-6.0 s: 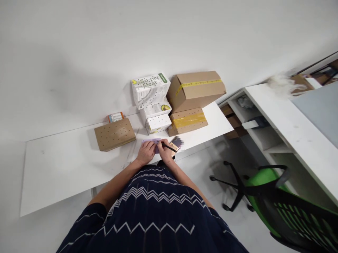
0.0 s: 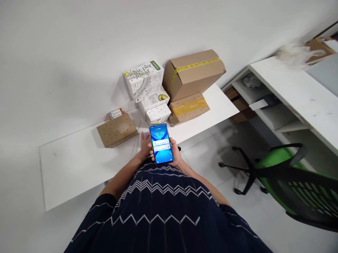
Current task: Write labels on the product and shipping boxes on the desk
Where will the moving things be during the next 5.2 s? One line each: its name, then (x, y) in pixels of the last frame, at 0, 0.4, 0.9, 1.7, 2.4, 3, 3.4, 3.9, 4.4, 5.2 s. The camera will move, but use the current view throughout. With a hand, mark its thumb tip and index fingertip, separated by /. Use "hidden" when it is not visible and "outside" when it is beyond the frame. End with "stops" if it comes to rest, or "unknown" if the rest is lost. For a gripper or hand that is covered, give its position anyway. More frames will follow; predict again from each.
purple dotted box: (148, 136) (156, 137) (156, 138) (153, 136) (190, 100) stops
smartphone with patterned case: (161, 144) (182, 142) (173, 134) (173, 137) stops
small dotted cardboard box with yellow tape: (117, 131) (117, 131) (117, 131) (117, 131) (117, 131) (118, 131) (123, 135) (136, 147) (144, 135) (144, 134)
left hand: (155, 140)/(157, 136) (157, 140)/(159, 137) (160, 145)/(159, 138) (147, 145)/(141, 125) (181, 113)/(177, 99) (100, 136)/(102, 137) (112, 141)/(115, 141) (118, 143)/(122, 149) (134, 139)/(129, 135) (133, 139)/(128, 136)
right hand: (166, 136)/(152, 140) (184, 140)/(177, 139) (170, 139)/(178, 133) (165, 149)/(164, 145) (197, 105)/(202, 101) (152, 136)/(152, 134) (143, 141)/(142, 132) (158, 142)/(156, 135) (162, 135)/(161, 130) (162, 139)/(162, 139)

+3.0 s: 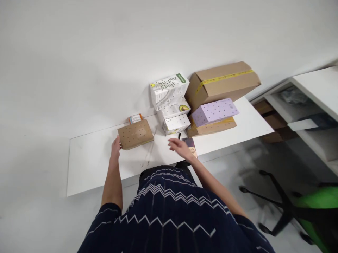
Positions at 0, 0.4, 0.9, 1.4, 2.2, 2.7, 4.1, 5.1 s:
black pen: (179, 137) (179, 137) (179, 137) (179, 137) (182, 147) (191, 150) (192, 155) (225, 163)
small dotted cardboard box with yellow tape: (135, 134) (141, 139) (153, 153) (160, 142) (161, 142) (160, 141) (166, 145) (172, 148)
left hand: (119, 136)/(120, 138) (129, 143)/(131, 143) (135, 146)/(137, 152) (149, 144)/(145, 140) (149, 144)/(144, 140) (144, 144)/(145, 144) (156, 142)/(152, 135) (159, 141)/(156, 134)
right hand: (168, 144)/(168, 142) (158, 147)/(158, 138) (174, 152)/(173, 144) (178, 144)/(178, 139) (177, 148)/(177, 148) (181, 145)/(180, 145) (180, 146)/(177, 146) (212, 141)/(198, 140)

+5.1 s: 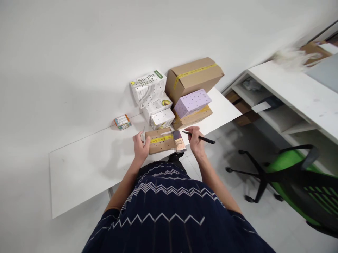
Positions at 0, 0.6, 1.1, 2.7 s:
black pen: (200, 137) (171, 137) (169, 138) hidden
left hand: (148, 138)/(144, 132) (159, 145)/(160, 140) (159, 145)/(159, 141) (159, 145)/(160, 143)
right hand: (194, 128)/(183, 130) (160, 134)/(159, 134) (159, 135)/(156, 136) (175, 142)/(174, 134)

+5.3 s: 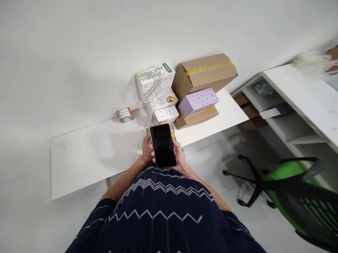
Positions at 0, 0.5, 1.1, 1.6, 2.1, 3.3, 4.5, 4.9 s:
smartphone with patterned case: (164, 146) (176, 143) (178, 141) (176, 138) (178, 140) stops
small dotted cardboard box with yellow tape: hidden (159, 136) (154, 139) (122, 141) (115, 141) (131, 109) stops
small orange product box: (125, 115) (125, 115) (125, 115) (125, 115) (121, 116) (150, 137) stops
right hand: (171, 139)/(156, 141) (185, 138)/(167, 138) (178, 146)/(181, 139) (170, 142)/(173, 137) (119, 124)/(126, 113) (149, 147)/(149, 132) (165, 143)/(165, 140) (164, 146)/(164, 137)

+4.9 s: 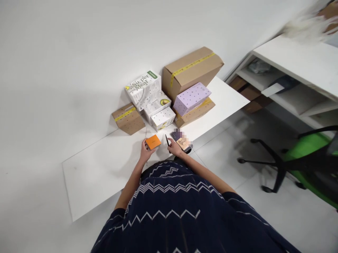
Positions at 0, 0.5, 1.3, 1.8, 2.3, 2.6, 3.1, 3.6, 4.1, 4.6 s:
black pen: (167, 141) (170, 144) (175, 140) (173, 139) (168, 140) (169, 138) (169, 136) (174, 136) (180, 133) (174, 141)
small orange product box: (153, 143) (155, 142) (154, 142) (157, 146) (158, 145) stops
left hand: (156, 149)/(148, 139) (156, 147)/(153, 135) (154, 148)/(148, 138) (160, 156)/(157, 147) (152, 142)/(154, 144) (155, 143)/(155, 145) (156, 142)/(154, 141) (156, 143)/(150, 136) (161, 148)/(158, 136) (164, 149)/(163, 143)
right hand: (169, 148)/(167, 139) (170, 146)/(167, 143) (173, 137)/(176, 140) (170, 141)/(172, 143) (163, 138)/(164, 141) (163, 141)/(164, 137) (163, 141)/(164, 138) (167, 138)/(167, 138) (178, 127)/(173, 134) (166, 139)/(165, 139)

